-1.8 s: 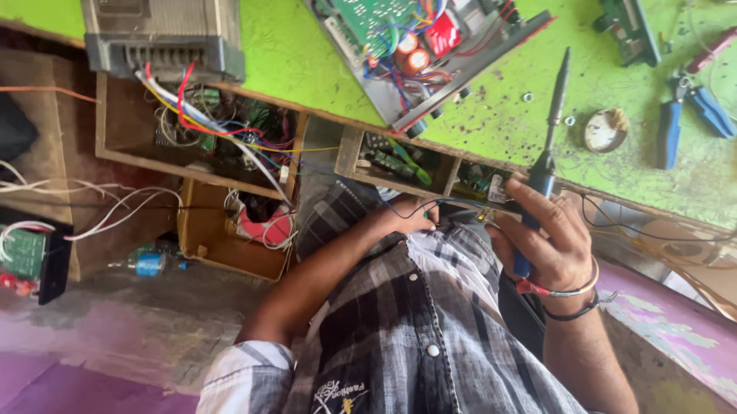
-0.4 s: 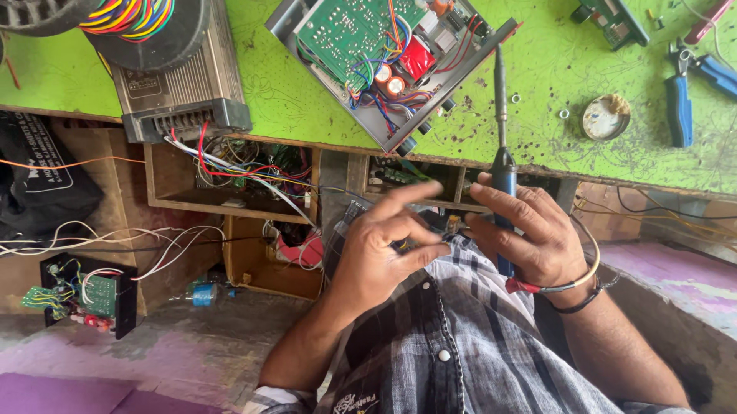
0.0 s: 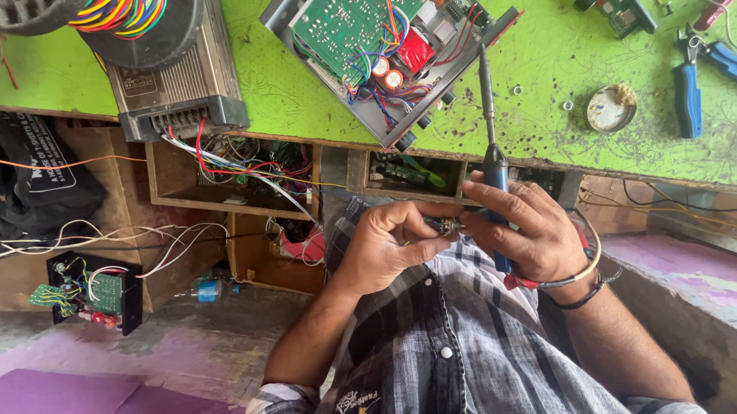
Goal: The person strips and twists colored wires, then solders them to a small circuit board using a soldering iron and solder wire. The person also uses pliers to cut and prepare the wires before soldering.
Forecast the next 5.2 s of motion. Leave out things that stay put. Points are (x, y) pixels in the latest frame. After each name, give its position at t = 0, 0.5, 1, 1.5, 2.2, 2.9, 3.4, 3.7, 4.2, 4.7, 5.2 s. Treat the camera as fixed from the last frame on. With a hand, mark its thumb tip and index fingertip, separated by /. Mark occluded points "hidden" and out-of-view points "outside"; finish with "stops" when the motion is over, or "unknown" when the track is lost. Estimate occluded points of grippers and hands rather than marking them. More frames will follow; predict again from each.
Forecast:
blue soldering iron: (495, 170) (558, 217) (510, 329) (521, 315) (513, 329) outside hidden hidden hidden hidden hidden
small potentiometer with colored wire leads: (447, 227) (396, 243) (358, 262) (387, 243) (351, 264) (355, 230) (361, 201) (373, 171) outside outside outside
long yellow, blue and green spool wires: (322, 184) (277, 190) (246, 207) (271, 188) (240, 209) (251, 167) (247, 156) (246, 132) outside outside outside
left hand: (441, 244)/(431, 244) (388, 255)/(373, 257) (357, 275)/(341, 280) (383, 260)/(367, 263) (347, 275)/(333, 278) (350, 244)/(336, 246) (352, 213)/(346, 209) (372, 182)/(363, 182) outside outside outside
right hand: (473, 239)/(467, 219) (529, 293)/(533, 274) (551, 397)/(552, 367) (565, 375)/(567, 342) (529, 395)/(527, 364) (733, 388)/outside unknown

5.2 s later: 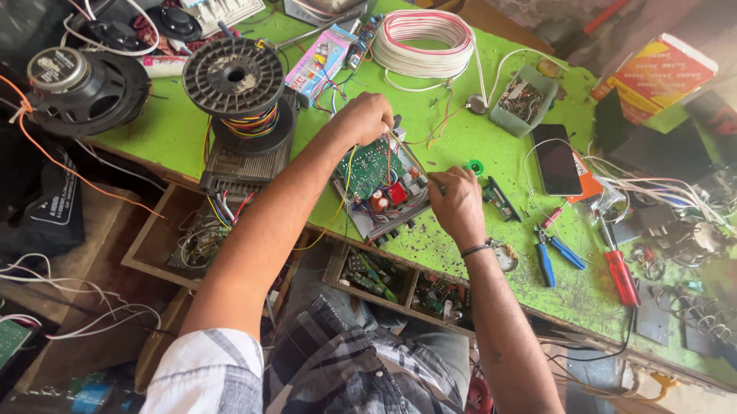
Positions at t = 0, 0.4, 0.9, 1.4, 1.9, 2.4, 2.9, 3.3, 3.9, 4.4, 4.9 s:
small potentiometer with colored wire leads: (391, 131) (412, 124) (429, 139) (415, 173) (400, 208) (386, 242) (437, 221) (456, 229) (474, 246) (489, 254) (490, 264)
blue-handled cutting pliers: (550, 247) (550, 247) (550, 247) (550, 247) (550, 247) (550, 247) (577, 272) (610, 272) (476, 295) (488, 302) (489, 315)
long yellow, blue and green spool wires: (343, 195) (353, 187) (372, 189) (375, 183) (374, 216) (369, 283) (408, 269) (411, 282) (423, 303) (439, 312) (439, 327)
left hand: (398, 126)/(403, 121) (423, 113)/(428, 110) (429, 133)/(439, 134) (421, 129)/(426, 121) (409, 166)/(412, 163) (379, 257)/(383, 253) (417, 245)/(423, 243) (429, 258)/(441, 253) (444, 284)/(463, 273) (458, 295)/(478, 283) (458, 304)/(478, 292)
right hand: (427, 177)/(427, 172) (421, 183)/(410, 175) (430, 215)/(429, 195) (432, 209)/(429, 190) (419, 195)/(430, 155) (406, 244)/(401, 219) (569, 288)/(598, 266) (612, 273)/(601, 270) (469, 310)/(465, 276) (478, 315)/(474, 292) (474, 335)/(472, 297)

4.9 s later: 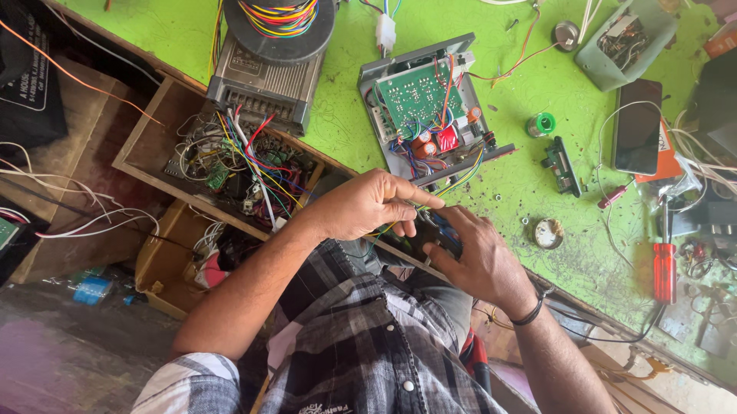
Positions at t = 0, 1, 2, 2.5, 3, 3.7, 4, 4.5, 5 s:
small potentiometer with colored wire leads: (463, 176) (414, 175) (449, 261) (396, 308) (397, 343) (389, 339) (395, 333) (377, 333) (368, 336)
blue-handled cutting pliers: (444, 230) (614, 255) (558, 303) stops
long yellow, blue and green spool wires: (380, 231) (262, 264) stops
left hand: (416, 216)/(442, 207) (400, 201)/(419, 178) (428, 311)/(435, 255) (379, 299)/(388, 298) (387, 366)/(399, 343) (380, 342)/(395, 327) (386, 338)/(382, 328) (374, 336)/(370, 325) (365, 349)/(366, 336)
right hand: (427, 251)/(435, 211) (589, 245)/(626, 252) (424, 268)/(420, 260) (583, 337)/(574, 327) (413, 349)/(406, 339) (406, 333)/(406, 369) (401, 342)/(396, 339) (388, 360)/(391, 348) (381, 330)/(369, 352)

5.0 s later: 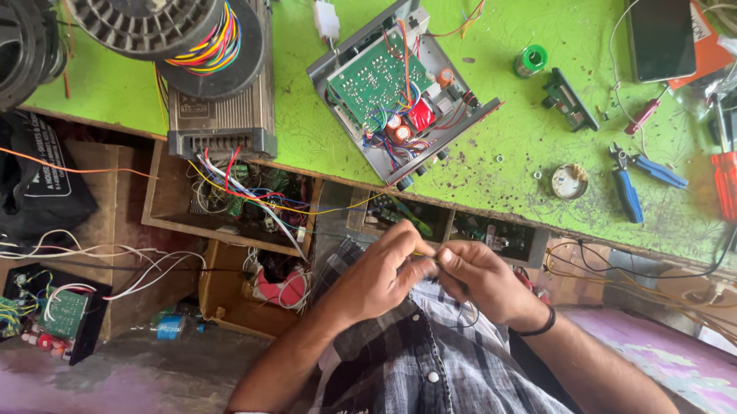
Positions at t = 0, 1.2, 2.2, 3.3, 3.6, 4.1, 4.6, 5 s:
small potentiometer with colored wire leads: (431, 256) (429, 262) (441, 267) (426, 270) (429, 269) (436, 269) (428, 261) (409, 266)
left hand: (430, 266)/(428, 254) (424, 259)/(417, 253) (449, 279)/(444, 259) (445, 285)/(442, 268) (450, 277)/(446, 267) (462, 281)/(455, 272) (458, 276)/(453, 270) (442, 277)/(434, 270)
right hand: (442, 250)/(436, 275) (442, 271)/(444, 275) (463, 266)/(462, 295) (453, 271)/(444, 295) (464, 276)/(455, 294) (471, 278)/(462, 298) (469, 278)/(460, 295) (444, 284)/(446, 287)

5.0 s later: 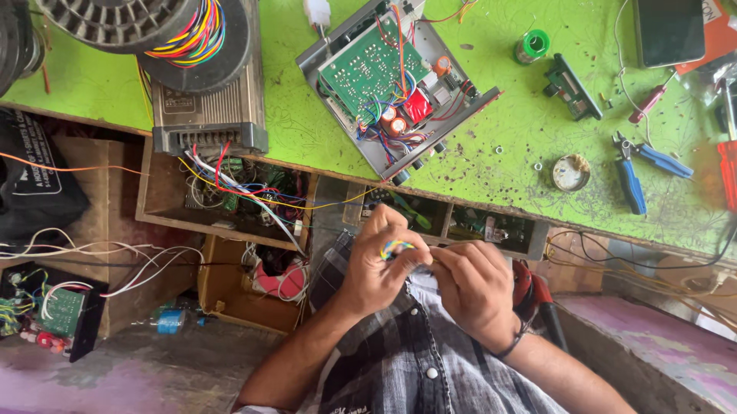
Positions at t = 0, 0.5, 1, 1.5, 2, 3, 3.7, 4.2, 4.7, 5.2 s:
small potentiometer with colored wire leads: (396, 246) (379, 250) (366, 247) (365, 257) (368, 284) (385, 281) (402, 298) (410, 286) (462, 251) (456, 219)
left hand: (429, 256)/(421, 249) (416, 260)/(411, 252) (405, 255)/(399, 251) (401, 264)/(396, 260) (408, 294)/(402, 286) (442, 289)/(440, 285) (458, 301)/(457, 297) (462, 290)/(458, 288) (404, 257)/(405, 245) (448, 230)/(461, 220)
right hand: (432, 263)/(435, 267) (413, 275)/(424, 254) (415, 264)/(421, 263) (414, 272)/(421, 273) (420, 315)/(427, 298) (471, 289)/(459, 280) (482, 293)/(492, 321) (493, 285)/(488, 297) (580, 176)/(587, 180) (435, 257)/(465, 214)

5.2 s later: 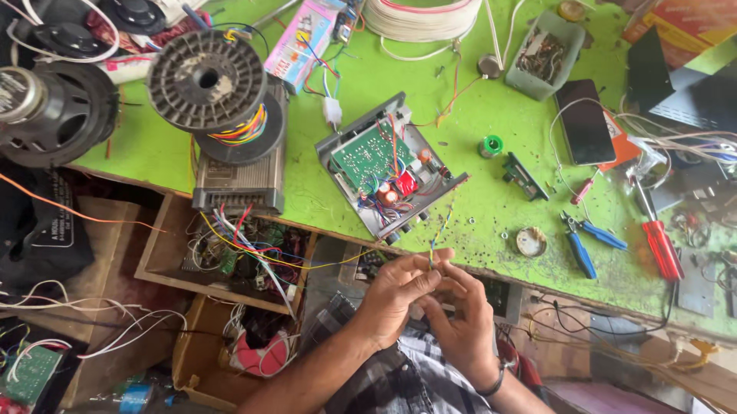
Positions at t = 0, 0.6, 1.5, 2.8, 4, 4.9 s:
small potentiometer with colored wire leads: (434, 253) (428, 215) (419, 159) stops
long yellow, blue and green spool wires: (294, 265) (294, 265) (275, 259) (299, 264) (293, 260) (274, 257)
left hand: (430, 274)/(440, 267) (376, 220)/(371, 189) (362, 260)/(364, 251) (366, 254)/(370, 241) (375, 264)/(372, 257) (344, 265)/(345, 243)
right hand: (420, 301)/(444, 263) (490, 225)/(505, 211) (420, 296)/(422, 284) (402, 267)/(403, 250) (389, 257)/(389, 243) (397, 224)/(400, 214)

